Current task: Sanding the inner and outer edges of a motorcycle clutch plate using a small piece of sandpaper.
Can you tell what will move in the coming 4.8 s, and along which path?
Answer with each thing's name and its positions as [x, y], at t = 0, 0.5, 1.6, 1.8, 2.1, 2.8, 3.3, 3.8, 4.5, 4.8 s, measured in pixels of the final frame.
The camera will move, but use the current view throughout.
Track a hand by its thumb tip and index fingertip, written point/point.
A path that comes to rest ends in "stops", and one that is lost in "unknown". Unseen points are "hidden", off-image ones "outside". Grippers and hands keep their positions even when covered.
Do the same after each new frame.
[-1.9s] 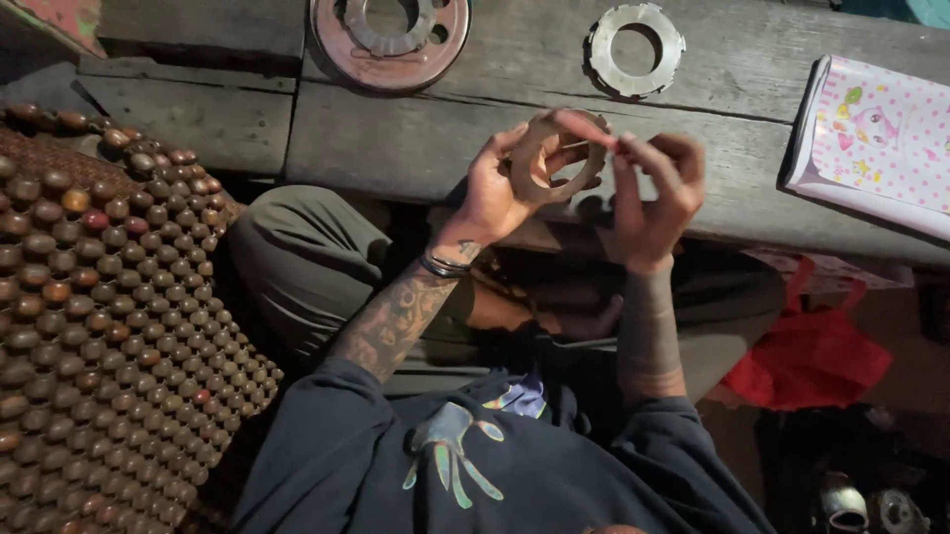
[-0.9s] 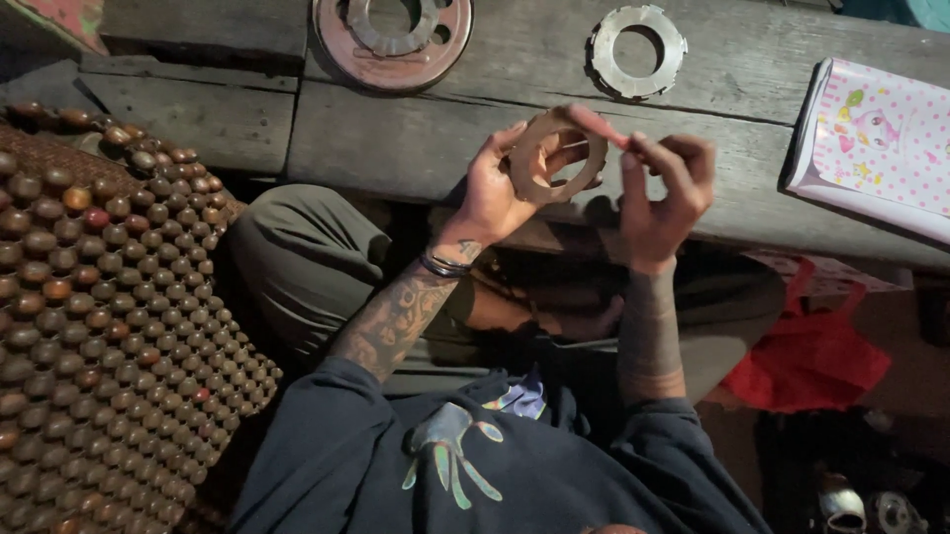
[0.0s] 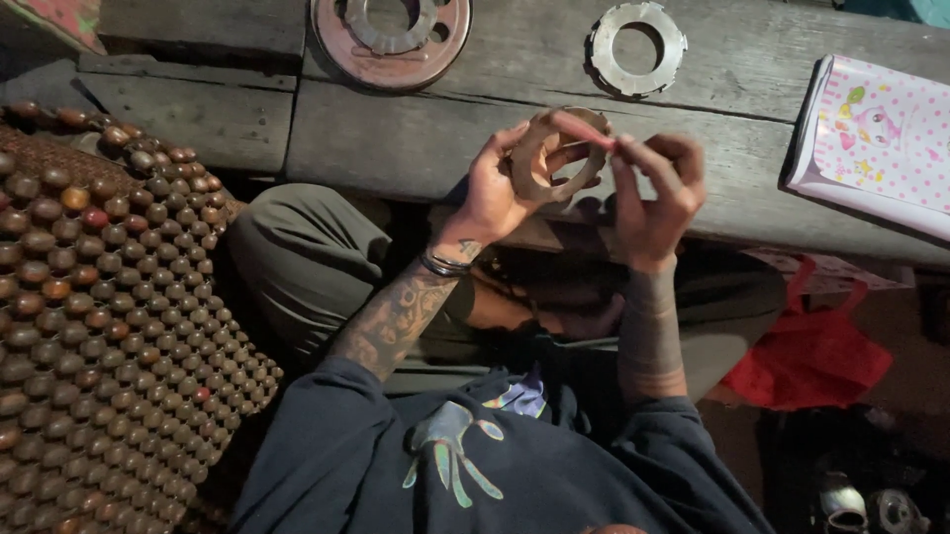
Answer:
red toothbrush: [603, 139] [603, 142] [577, 164] [604, 142] [603, 143] [590, 152] [592, 152] [569, 169] stops
left hand: [524, 116]/[576, 124] [522, 118]/[570, 118] [512, 129]/[553, 130] [521, 121]/[566, 123] [522, 121]/[567, 121] [524, 118]/[576, 131] [520, 124]/[582, 144] [513, 127]/[548, 129] [509, 132]/[549, 130] [511, 129]/[557, 126]
right hand: [613, 149]/[622, 133] [612, 146]/[619, 134] [587, 168]/[592, 154] [613, 151]/[622, 134] [613, 149]/[620, 134] [599, 159]/[606, 143] [600, 157]/[605, 142] [579, 177]/[582, 162] stops

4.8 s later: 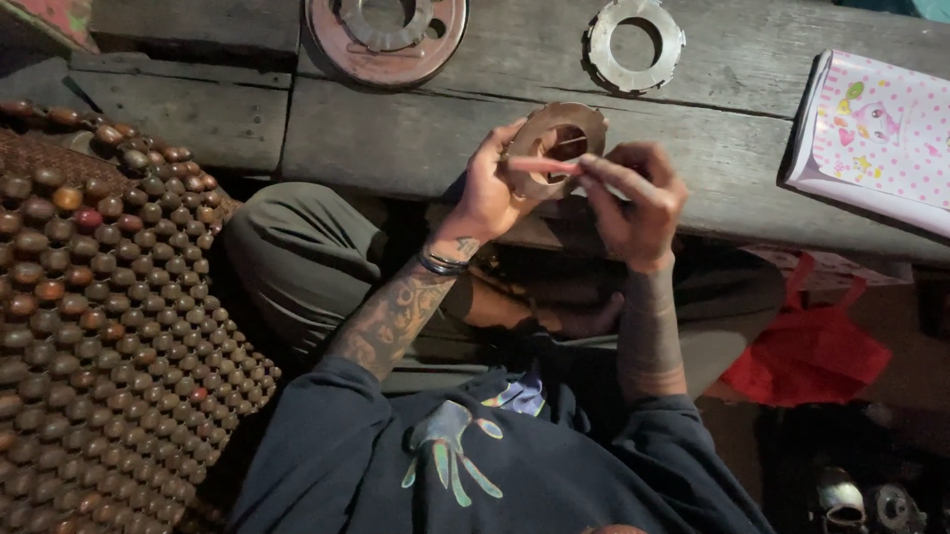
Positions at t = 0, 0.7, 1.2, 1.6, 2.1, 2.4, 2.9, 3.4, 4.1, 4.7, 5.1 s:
red toothbrush: [570, 168] [600, 144] [572, 164] [583, 155] [592, 150] [604, 145] [589, 152] [576, 162] [574, 162] [569, 170] [594, 149]
left hand: [508, 127]/[555, 124] [522, 114]/[572, 119] [507, 127]/[540, 134] [519, 125]/[555, 125] [520, 117]/[565, 133] [519, 115]/[564, 121] [520, 119]/[579, 142] [512, 120]/[558, 124] [508, 130]/[551, 125] [506, 127]/[550, 131] [521, 118]/[576, 131]
right hand: [579, 171]/[584, 158] [609, 149]/[617, 137] [582, 164]/[591, 154] [594, 160]/[601, 147] [599, 155]/[608, 143] [611, 149]/[619, 137] [597, 157]/[604, 144] [585, 164]/[591, 148] [583, 165]/[590, 154] [579, 170]/[586, 160] [602, 153]/[608, 141]

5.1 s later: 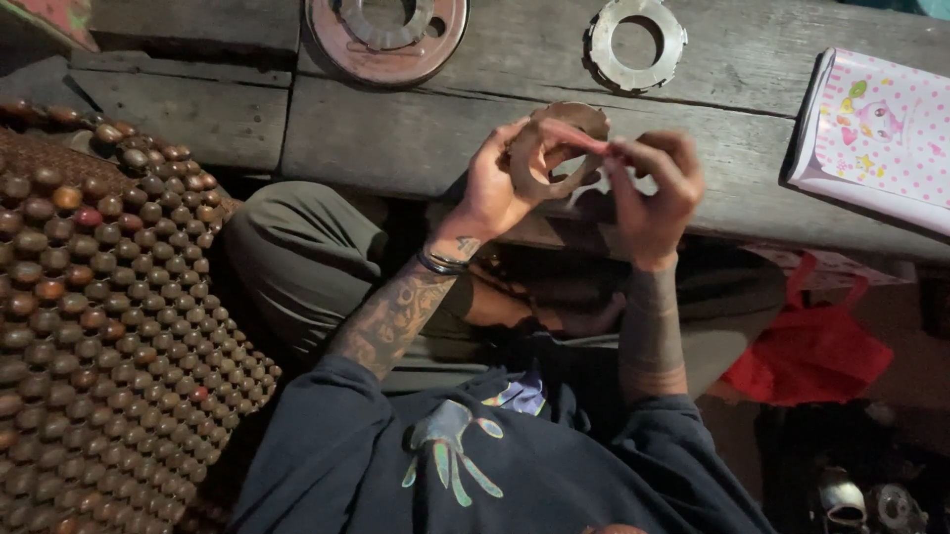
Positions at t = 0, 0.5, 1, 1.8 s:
red toothbrush: [598, 145] [572, 167] [606, 140] [594, 145]
left hand: [524, 113]/[580, 127] [512, 123]/[558, 123] [519, 119]/[567, 125] [520, 113]/[567, 124]
right hand: [605, 149]/[612, 138] [581, 170]/[587, 156] [592, 162]/[597, 147] [602, 149]/[609, 137]

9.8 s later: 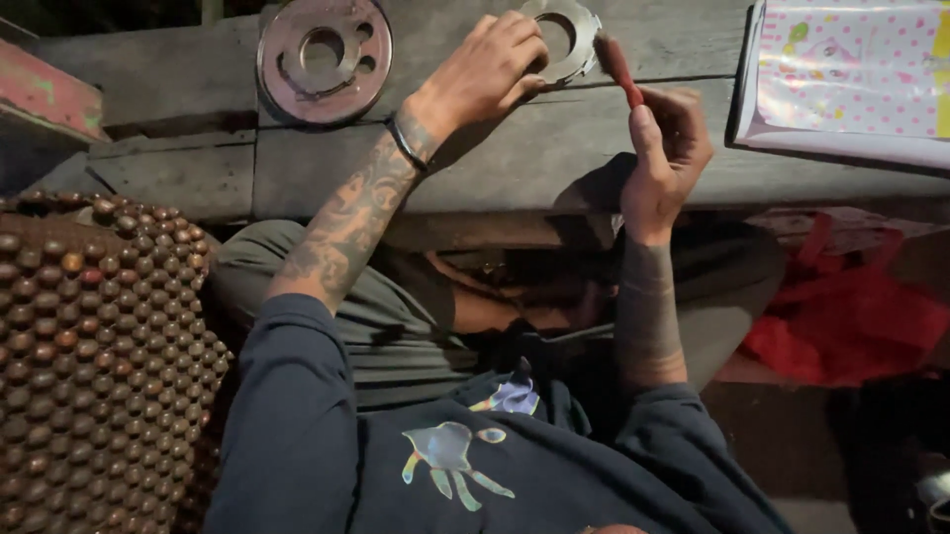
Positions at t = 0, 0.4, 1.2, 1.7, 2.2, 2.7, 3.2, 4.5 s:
red toothbrush: [631, 89] [636, 85] [635, 78] [632, 86] [629, 89] [633, 86] [638, 93] [510, 149]
silver metal clutch plate: [552, 39] [535, 38] [487, 144] [485, 140] [488, 158] [479, 151] [533, 221] [480, 145]
left hand: [543, 84]/[536, 62] [532, 90]/[523, 66] [481, 140]/[460, 99] [464, 113]/[453, 97] [465, 144]/[445, 139] [430, 142]/[451, 137] [463, 171]/[549, 150] [435, 124]/[498, 110]
right hand: [640, 113]/[635, 96] [645, 110]/[642, 93] [643, 95]/[642, 81] [641, 107]/[641, 93] [639, 108]/[642, 94] [639, 106]/[642, 94] [646, 113]/[648, 100] [531, 158]/[528, 138]

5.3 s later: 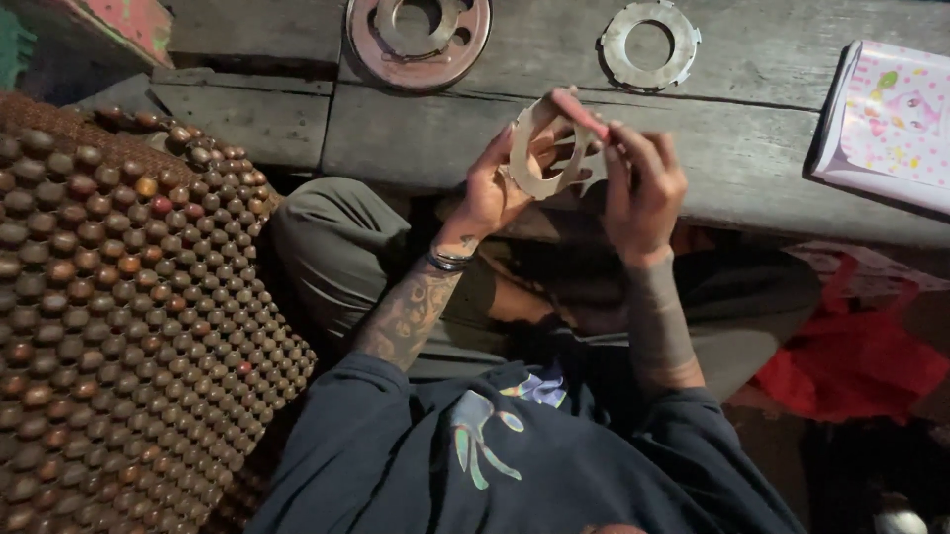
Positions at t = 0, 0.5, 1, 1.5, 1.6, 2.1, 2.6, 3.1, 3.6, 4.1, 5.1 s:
red toothbrush: [597, 126] [611, 134] [590, 150] [604, 149] [588, 164] [599, 153] [604, 155] [613, 140] [598, 156] [600, 160] [589, 160]
silver metal clutch plate: [548, 145] [554, 149] [554, 151] [560, 158] [557, 158] [561, 160] [565, 164] [560, 161] [560, 158] [566, 157] [552, 146]
left hand: [505, 125]/[558, 114] [514, 136]/[565, 114] [506, 134]/[554, 120] [514, 143]/[557, 138] [515, 144]/[559, 137] [520, 149]/[566, 130] [531, 159]/[579, 123] [530, 155]/[565, 118] [521, 152]/[566, 107] [532, 158]/[572, 121] [524, 156]/[579, 113]
right hand: [607, 151]/[608, 127] [615, 145]/[623, 126] [603, 153]/[607, 136] [607, 159]/[612, 141] [597, 164]/[604, 146] [603, 163]/[607, 143] [602, 165]/[607, 143] [610, 154]/[614, 135] [602, 164]/[609, 141] [604, 171]/[610, 147] [600, 173]/[602, 146]

